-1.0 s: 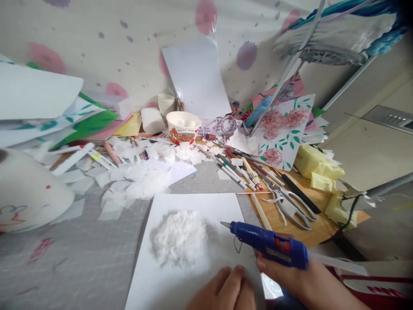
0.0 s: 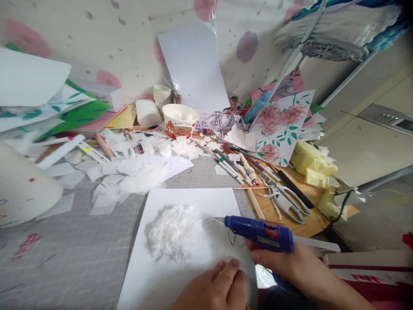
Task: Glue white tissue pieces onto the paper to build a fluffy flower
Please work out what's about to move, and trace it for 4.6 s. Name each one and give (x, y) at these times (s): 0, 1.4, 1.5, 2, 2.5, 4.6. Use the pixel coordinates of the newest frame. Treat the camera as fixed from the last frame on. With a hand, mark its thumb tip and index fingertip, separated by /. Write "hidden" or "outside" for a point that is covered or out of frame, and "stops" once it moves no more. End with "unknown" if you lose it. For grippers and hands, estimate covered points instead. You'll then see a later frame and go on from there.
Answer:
blue hot glue gun: (261, 234) (258, 240) (258, 241) (260, 233) (256, 227) (280, 224)
translucent glue stick: (316, 244) (315, 257) (316, 257) (313, 236) (307, 230) (339, 233)
right hand: (253, 253)/(251, 245) (256, 256)/(250, 239) (257, 256)/(249, 238) (258, 251)/(253, 246) (257, 247)/(257, 245) (267, 247)/(266, 253)

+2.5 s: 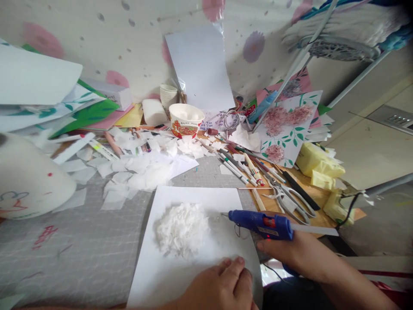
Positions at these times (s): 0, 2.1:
blue hot glue gun: (262, 226) (288, 223)
translucent glue stick: (314, 230) (349, 233)
right hand: (263, 245)/(263, 244) (275, 245)/(273, 251)

